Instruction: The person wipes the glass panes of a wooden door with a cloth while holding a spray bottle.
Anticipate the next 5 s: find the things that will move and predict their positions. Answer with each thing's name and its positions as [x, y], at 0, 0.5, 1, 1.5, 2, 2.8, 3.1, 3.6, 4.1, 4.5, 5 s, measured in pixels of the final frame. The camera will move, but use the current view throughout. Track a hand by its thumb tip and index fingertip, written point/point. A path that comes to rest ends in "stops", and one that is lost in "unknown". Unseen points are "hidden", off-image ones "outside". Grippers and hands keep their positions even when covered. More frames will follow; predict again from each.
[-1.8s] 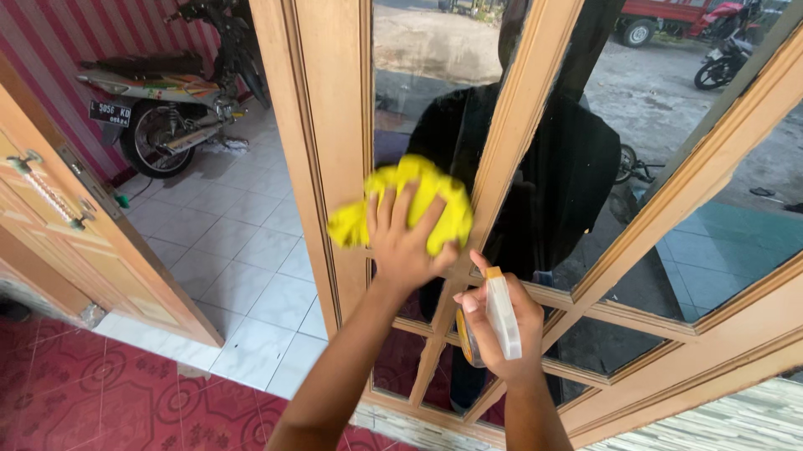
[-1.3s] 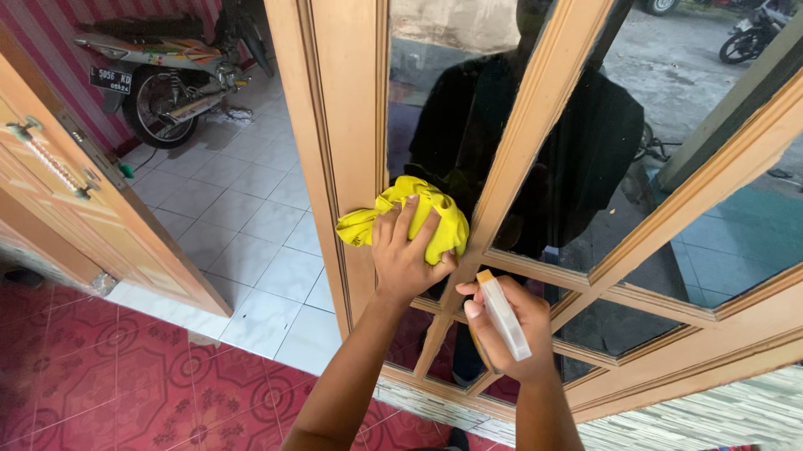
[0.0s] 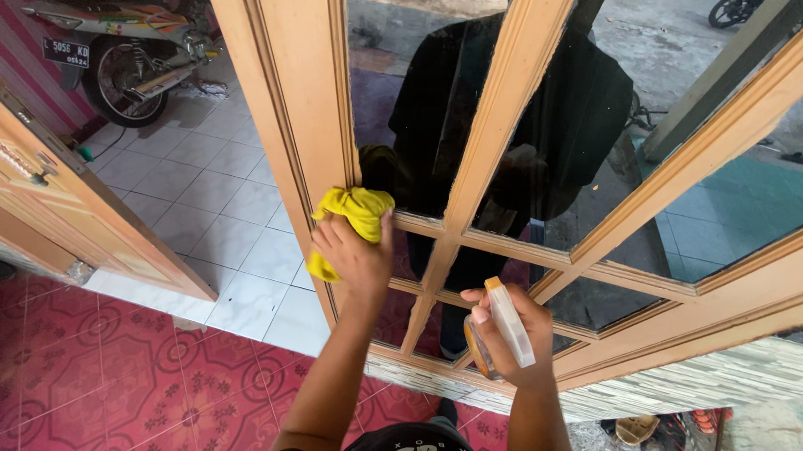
yellow cloth: [351, 223] [390, 228] [392, 231] [385, 211] [345, 157] [363, 48] [379, 147] [371, 79] [382, 11] [381, 28] [402, 138]
clear spray bottle with orange nozzle: [497, 330] [493, 332] [490, 328] [479, 328] [460, 315] [497, 263] [517, 233] [513, 236] [524, 248] [516, 251] [484, 270]
left hand: [391, 209]/[346, 209] [429, 237]/[401, 218] [432, 231]/[407, 216] [428, 220]/[398, 201] [382, 169]/[356, 147] [464, 83]/[390, 14] [461, 178]/[409, 142] [472, 115]/[402, 55] [492, 48]/outside [486, 78]/[441, 17] [472, 192]/[460, 134]
right hand: [479, 308]/[478, 307] [475, 312]/[476, 311] [472, 311]/[472, 309] [462, 310]/[463, 307] [440, 296]/[443, 292] [503, 223]/[498, 212] [525, 168]/[522, 158] [519, 167]/[516, 156] [531, 178]/[522, 169] [520, 186]/[510, 179] [483, 219]/[473, 208]

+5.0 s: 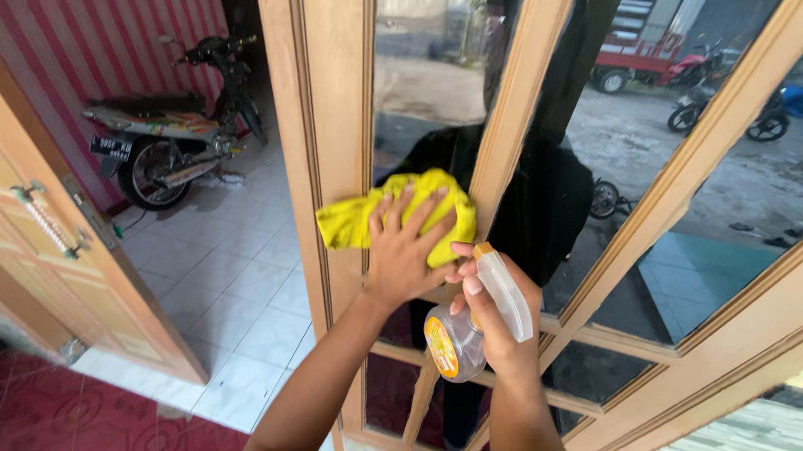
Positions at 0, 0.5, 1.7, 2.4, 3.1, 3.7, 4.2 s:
yellow cloth: [404, 215] [388, 294] [500, 262] [525, 263] [539, 278] [530, 298] [579, 151]
clear spray bottle with orange nozzle: [474, 323] [482, 347] [611, 366] [621, 370] [626, 391] [646, 393] [624, 390]
left hand: [463, 260]/[451, 213] [435, 318]/[420, 290] [555, 257]/[530, 239] [598, 295]/[585, 245] [599, 318]/[601, 260] [582, 348]/[575, 281] [656, 198]/[647, 124]
right hand: [471, 279]/[463, 271] [483, 311]/[480, 313] [621, 332]/[603, 325] [641, 341]/[615, 328] [651, 368]/[615, 347] [688, 378]/[650, 353] [650, 366]/[623, 348]

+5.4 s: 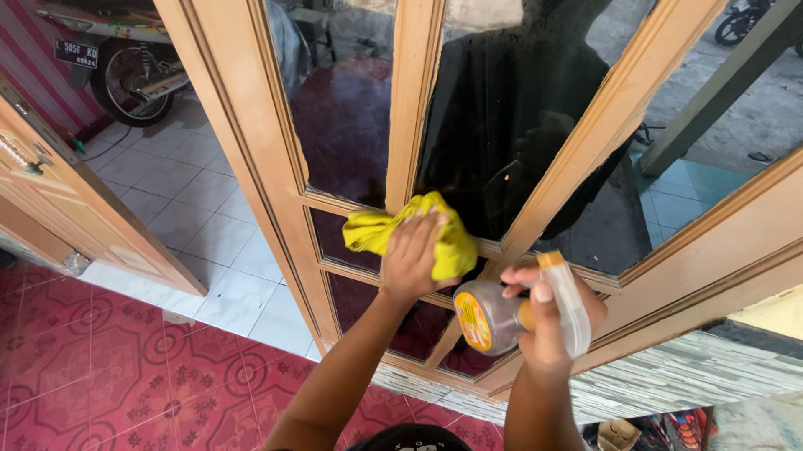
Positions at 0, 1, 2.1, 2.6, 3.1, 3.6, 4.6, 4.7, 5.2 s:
yellow cloth: [414, 234] [438, 20] [449, 219] [506, 142] [398, 244] [368, 271] [304, 280] [298, 288] [322, 287]
clear spray bottle with orange nozzle: [514, 313] [534, 296] [521, 334] [526, 337] [519, 342] [445, 335] [365, 301] [351, 310] [367, 317]
left hand: [466, 277]/[441, 215] [548, 40]/outside [508, 240]/[499, 184] [567, 193]/[557, 111] [428, 258]/[425, 233] [356, 279]/[359, 267] [292, 271]/[254, 239] [288, 266]/[258, 244] [325, 290]/[289, 258]
right hand: [543, 288]/[525, 275] [572, 275]/[553, 256] [552, 321]/[525, 296] [559, 319]/[535, 299] [537, 312]/[525, 301] [440, 301]/[439, 291] [345, 302]/[359, 271] [331, 310]/[344, 271] [343, 320]/[353, 282]

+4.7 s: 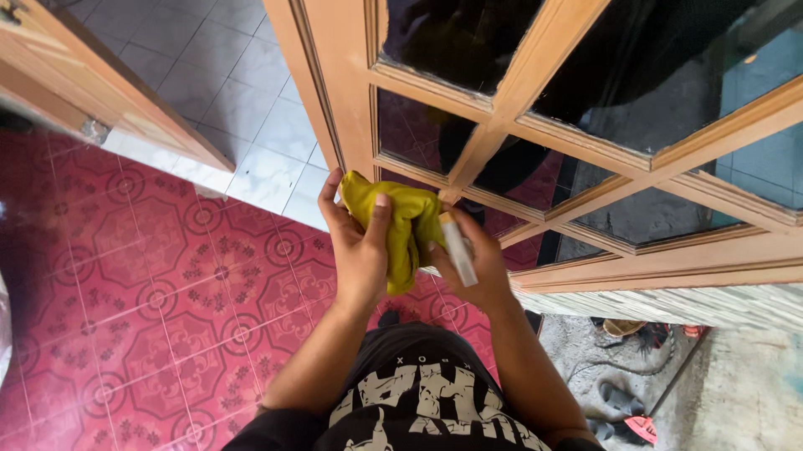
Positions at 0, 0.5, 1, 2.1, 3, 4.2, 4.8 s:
yellow cloth: [394, 225] [423, 224] [435, 256] [310, 189] [320, 183] [411, 138] [410, 147]
clear spray bottle with orange nozzle: [454, 251] [471, 259] [508, 280] [403, 198] [420, 215] [455, 228] [465, 231]
left hand: [388, 202]/[343, 169] [434, 233]/[386, 190] [449, 242]/[411, 216] [336, 204]/[295, 167] [351, 199]/[303, 171] [451, 165]/[428, 140] [446, 170]/[424, 146]
right hand: [429, 250]/[444, 204] [443, 260]/[452, 217] [486, 270]/[480, 236] [386, 174]/[397, 182] [409, 191]/[413, 198] [455, 202]/[453, 197] [464, 203]/[463, 200]

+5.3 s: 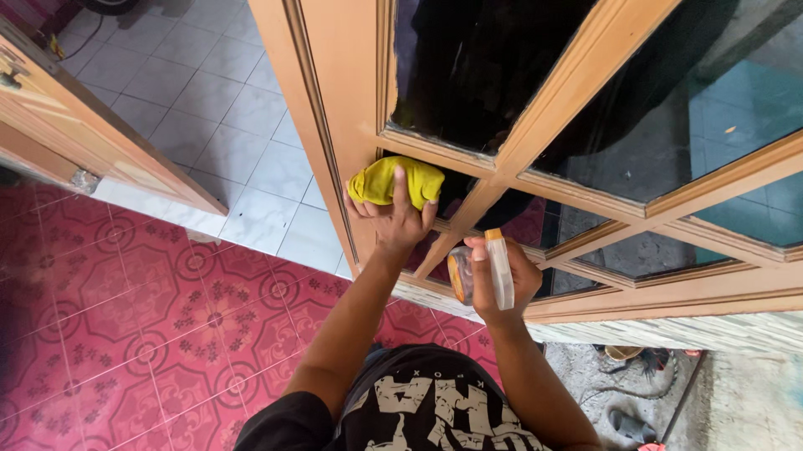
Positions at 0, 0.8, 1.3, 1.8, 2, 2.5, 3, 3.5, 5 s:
yellow cloth: [395, 183] [400, 183] [400, 185] [422, 188] [427, 196] [403, 196] [387, 216] [361, 238] [401, 184]
clear spray bottle with orange nozzle: [481, 272] [456, 264] [459, 267] [473, 273] [472, 273] [476, 277] [439, 263] [437, 258] [492, 269]
left hand: [431, 202]/[398, 177] [423, 197]/[378, 178] [423, 196]/[377, 176] [438, 202]/[399, 176] [442, 212]/[420, 182] [413, 210]/[383, 186] [393, 230]/[366, 207] [367, 251]/[335, 232] [428, 189]/[401, 183]
right hand: [478, 248]/[474, 242] [454, 240]/[449, 234] [456, 244]/[452, 238] [476, 253]/[471, 244] [477, 252]/[471, 242] [479, 256]/[474, 246] [430, 241]/[429, 244] [425, 241]/[430, 244] [498, 248]/[493, 244]

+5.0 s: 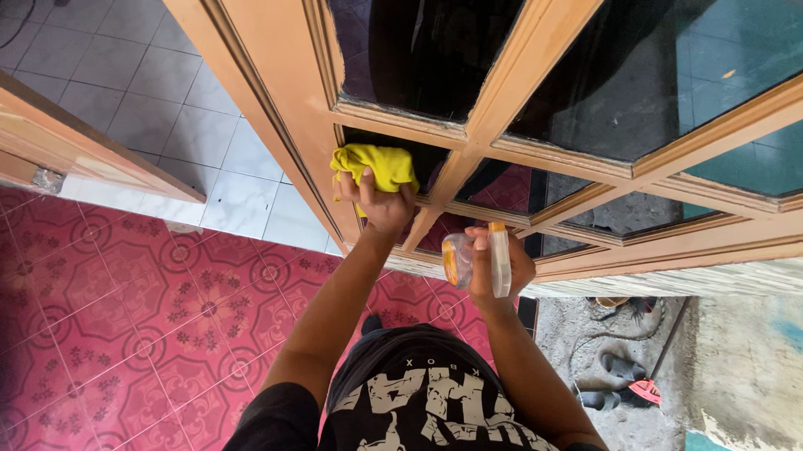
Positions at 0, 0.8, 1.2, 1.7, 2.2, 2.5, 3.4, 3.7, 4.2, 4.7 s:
yellow cloth: [374, 170] [410, 172] [403, 197] [403, 198] [407, 200] [415, 184] [417, 186] [401, 222] [377, 170] [371, 167]
clear spray bottle with orange nozzle: [476, 261] [492, 260] [489, 259] [493, 257] [497, 263] [495, 270] [493, 288] [479, 289] [460, 284] [447, 285]
left hand: [405, 173]/[373, 170] [447, 176]/[411, 175] [449, 196]/[413, 194] [438, 200]/[415, 193] [431, 208]/[422, 195] [441, 193]/[425, 188] [452, 188]/[430, 188] [438, 229]/[422, 218] [404, 182]/[393, 170] [397, 182]/[370, 164]
right hand: [482, 237]/[477, 232] [503, 239]/[496, 230] [498, 237]/[492, 227] [498, 237]/[491, 230] [501, 245]/[496, 235] [499, 250]/[494, 241] [486, 262]/[484, 252] [475, 263]/[472, 254] [460, 259]/[458, 249] [450, 260]/[450, 249]

